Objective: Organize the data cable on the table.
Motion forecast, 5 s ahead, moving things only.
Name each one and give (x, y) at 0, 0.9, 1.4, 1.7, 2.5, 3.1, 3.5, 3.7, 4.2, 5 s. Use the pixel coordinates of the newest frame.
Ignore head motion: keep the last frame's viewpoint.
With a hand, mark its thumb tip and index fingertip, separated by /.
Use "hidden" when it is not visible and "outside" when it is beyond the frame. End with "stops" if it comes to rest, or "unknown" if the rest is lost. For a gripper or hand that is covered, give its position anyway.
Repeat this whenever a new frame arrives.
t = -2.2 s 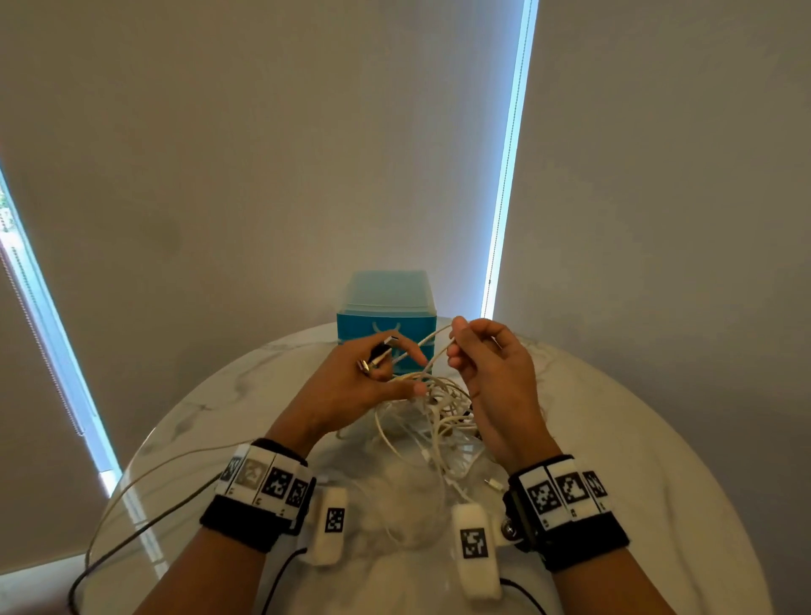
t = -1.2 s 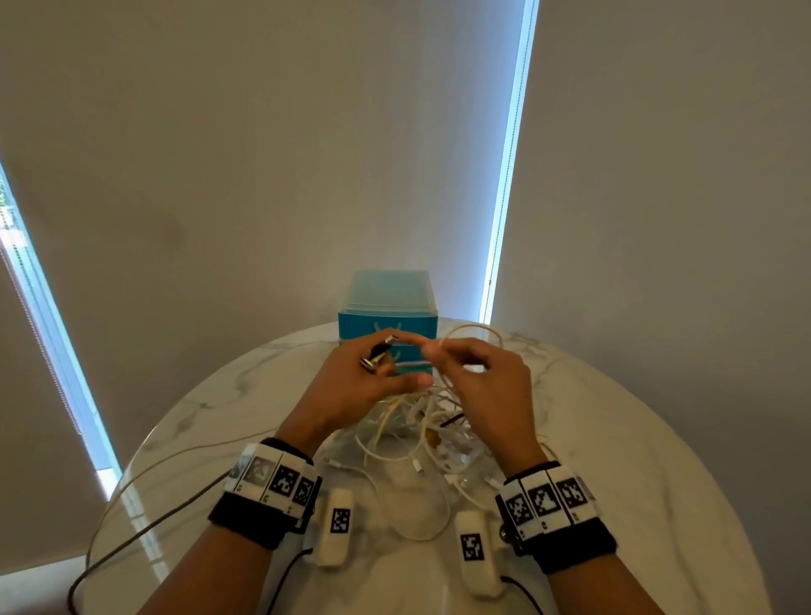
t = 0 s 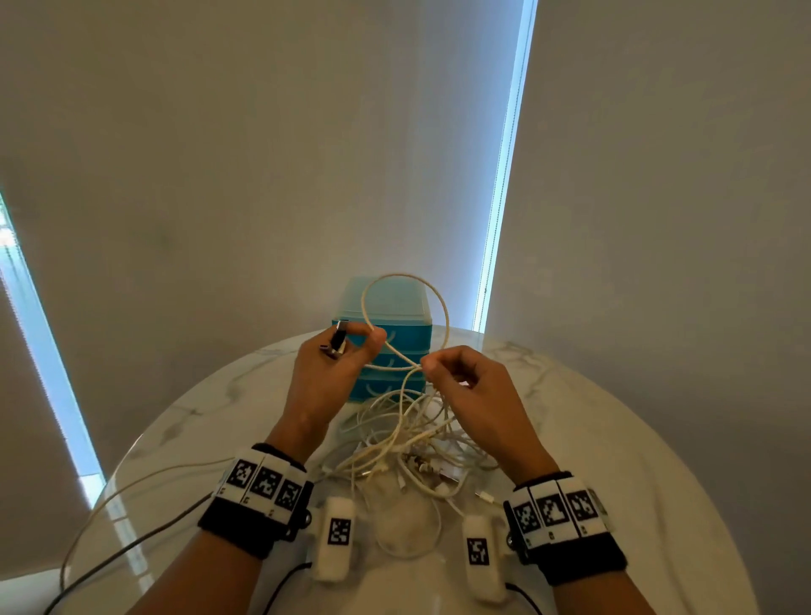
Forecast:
bunch of black and white data cables: (336, 341) (379, 367) (381, 368) (374, 359) (353, 345) (312, 326) (323, 336) (371, 357) (384, 371) (318, 330)
white data cable with tie strap: (405, 276) (448, 286) (448, 328) (436, 329) (403, 322) (341, 351) (401, 315) (413, 316) (400, 311) (355, 328)
tangle of white cables: (408, 437) (433, 410) (422, 438) (415, 441) (406, 423) (403, 462) (415, 426) (416, 434) (424, 439) (400, 410)
left hand: (380, 331)/(377, 336) (430, 385)/(419, 387) (425, 375)/(428, 370) (421, 369)/(415, 370) (386, 346)/(383, 351) (334, 313)/(342, 323) (350, 313)/(358, 332) (410, 352)/(407, 372) (435, 381)/(430, 378) (349, 317)/(356, 327)
right hand: (433, 358)/(429, 365) (495, 329)/(490, 319) (457, 343)/(450, 335) (433, 345)/(440, 340) (444, 360)/(445, 366) (377, 412)/(381, 420) (457, 340)/(455, 342) (453, 343)/(453, 347) (450, 340)/(446, 340) (450, 391)/(441, 394)

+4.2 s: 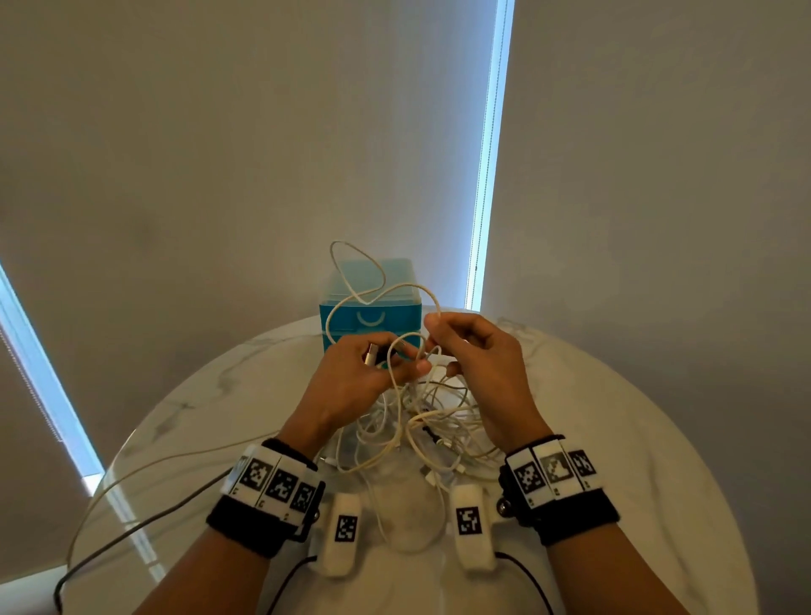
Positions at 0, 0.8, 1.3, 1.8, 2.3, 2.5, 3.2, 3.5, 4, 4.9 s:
bunch of black and white data cables: (374, 354) (304, 316) (338, 323) (344, 345) (376, 358) (373, 352) (342, 341) (324, 329) (259, 311) (303, 387)
white data cable with tie strap: (387, 292) (342, 312) (369, 306) (394, 301) (391, 304) (390, 295) (411, 277) (406, 291) (414, 306) (410, 323)
tangle of white cables: (418, 418) (393, 392) (381, 425) (416, 387) (419, 417) (411, 417) (410, 416) (388, 418) stops
left hand: (426, 361)/(421, 357) (335, 301)/(343, 311) (381, 318)/(382, 321) (381, 361)/(379, 349) (421, 360)/(416, 354) (416, 363)/(399, 357) (376, 339)/(378, 335) (354, 308)/(357, 312) (284, 281)/(314, 310) (316, 417)/(311, 405)
right hand: (438, 318)/(435, 318) (442, 370)/(433, 372) (391, 362)/(401, 338) (452, 325)/(451, 320) (437, 335)/(445, 319) (437, 334)/(436, 319) (467, 328)/(469, 311) (466, 328)/(449, 300) (506, 291)/(478, 278) (510, 292)/(483, 279)

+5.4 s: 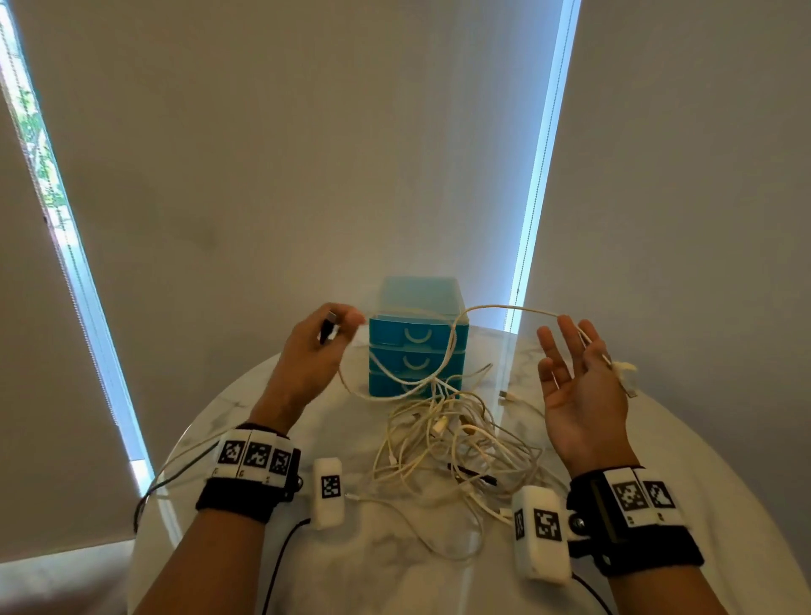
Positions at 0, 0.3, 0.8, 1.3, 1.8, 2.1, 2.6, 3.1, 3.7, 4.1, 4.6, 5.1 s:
bunch of black and white data cables: (327, 330) (260, 325) (242, 329) (257, 318) (354, 350) (389, 359) (394, 358) (382, 356) (399, 359) (401, 372) (447, 358) (441, 369)
white data cable with tie strap: (450, 349) (419, 391) (395, 370) (290, 340) (366, 379) (404, 385) (406, 386) (404, 376) (392, 404) (417, 376) (446, 343) (443, 352)
left hand: (354, 314)/(362, 320) (274, 283)/(293, 313) (228, 300)/(265, 323) (238, 277)/(272, 307) (381, 314)/(379, 356) (413, 319)/(420, 355) (396, 307)/(432, 329) (395, 318)/(410, 323) (428, 335)/(439, 357) (433, 356)/(442, 382) (429, 336)/(456, 374) (437, 357)/(416, 404)
right hand: (594, 342)/(580, 323) (590, 344)/(571, 328) (583, 320)/(591, 301) (399, 286)/(379, 286) (417, 375)/(428, 367) (384, 402)/(407, 390) (393, 403)/(388, 402) (393, 396)/(394, 378) (390, 406)/(380, 397) (385, 416)/(376, 398) (429, 371)/(428, 359) (451, 359)/(450, 331)

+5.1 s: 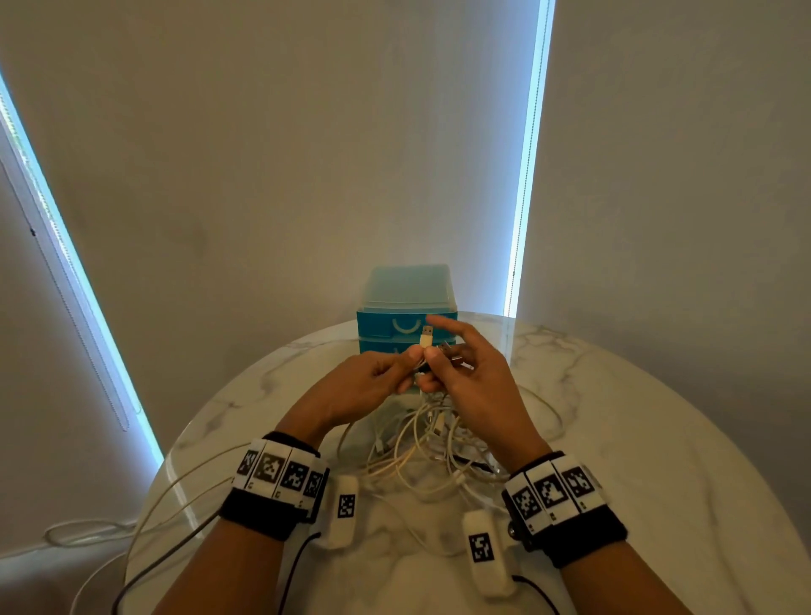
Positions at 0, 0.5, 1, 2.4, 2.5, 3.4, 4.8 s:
bunch of black and white data cables: (424, 358) (423, 365) (393, 336) (381, 328) (386, 326) (300, 308) (345, 302)
white data cable with tie strap: (426, 340) (412, 335) (399, 331) hidden hidden hidden hidden
white data cable: (542, 401) (542, 401) (514, 386) (395, 359) (393, 361) (417, 320) (426, 307)
left hand: (419, 345)/(402, 394) (420, 344)/(422, 371) (415, 329)/(420, 355) (372, 325)/(394, 341) (388, 316)/(402, 349) (298, 300)/(330, 315) (396, 319)/(402, 325)
right hand: (433, 347)/(432, 318) (428, 348)/(430, 342) (522, 388)/(539, 383) (410, 367)/(406, 366) (407, 369)/(404, 368) (480, 341)/(484, 340) (462, 354)/(462, 344)

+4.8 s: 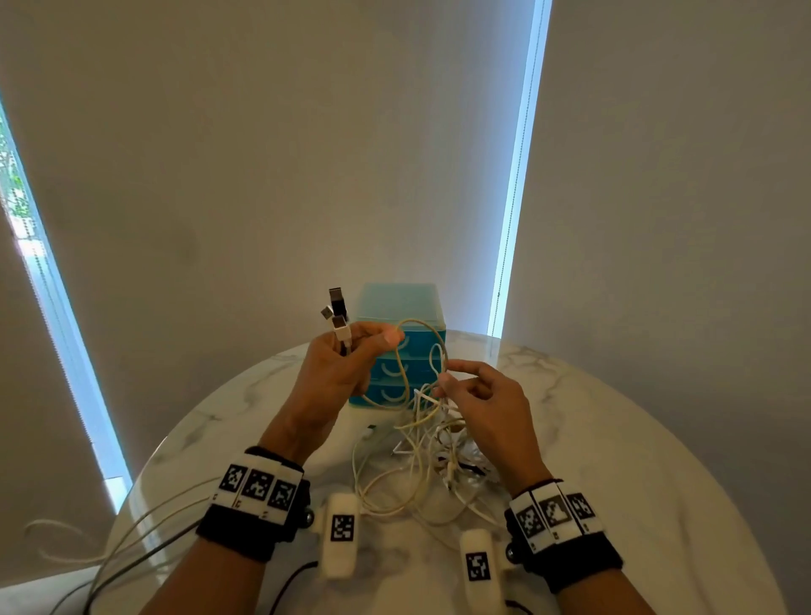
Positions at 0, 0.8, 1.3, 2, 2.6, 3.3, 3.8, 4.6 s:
bunch of black and white data cables: (338, 317) (396, 367) (388, 365) (353, 332) (381, 359) (292, 313) (347, 331) (349, 351)
white data cable: (418, 325) (459, 346) (463, 339) (423, 340) (500, 361) (429, 359) (409, 357) (433, 329)
tangle of white cables: (428, 450) (427, 448) (427, 444) (412, 458) (426, 448) (431, 444) (430, 470) (452, 386)
left hand: (389, 335)/(393, 342) (431, 406)/(431, 404) (415, 379)/(411, 391) (388, 335)/(390, 331) (416, 373)/(411, 359) (316, 300)/(339, 335) (370, 325)/(383, 356) (390, 354)/(375, 385)
right hand: (450, 372)/(450, 362) (471, 352)/(473, 347) (482, 341)/(479, 338) (412, 390)/(416, 360) (489, 346)/(469, 340) (512, 381)/(506, 358) (407, 396)/(405, 381) (477, 272)/(468, 278)

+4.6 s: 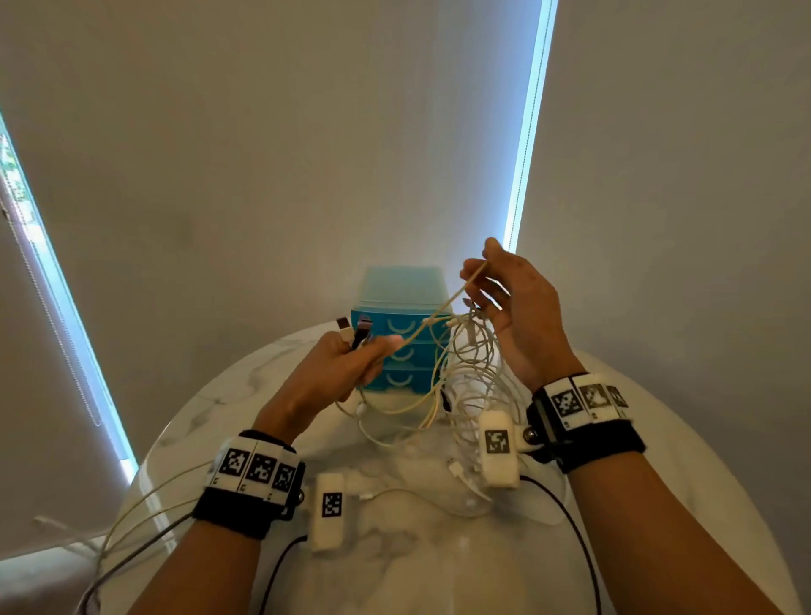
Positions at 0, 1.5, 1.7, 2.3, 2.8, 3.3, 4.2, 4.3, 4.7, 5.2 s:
bunch of black and white data cables: (355, 334) (256, 303) (245, 306) (241, 305) (257, 301) (200, 303) (381, 362) (381, 368) (376, 372) (364, 351)
white data cable: (441, 311) (366, 268) (352, 260) (381, 251) (536, 220) (189, 325) (381, 354) (381, 359) (376, 368) (359, 347)
tangle of white cables: (463, 368) (432, 409) (432, 409) (432, 409) (432, 409) (432, 409) (432, 409) (432, 409) (432, 409) (451, 405)
left hand: (396, 336)/(382, 367) (294, 282)/(308, 290) (283, 282)/(298, 291) (268, 277)/(300, 289) (290, 274)/(310, 289) (209, 275)/(253, 311) (403, 371)/(407, 371) (403, 380)/(404, 384) (408, 385)/(398, 393) (402, 357)/(384, 379)
right hand: (487, 252)/(477, 258) (346, 400)/(361, 394) (347, 332)/(355, 343) (424, 242)/(408, 272) (541, 218)/(533, 219) (353, 191)/(356, 202) (400, 346)/(405, 329) (396, 354)/(394, 340) (391, 364)/(391, 354) (470, 361)/(462, 352)

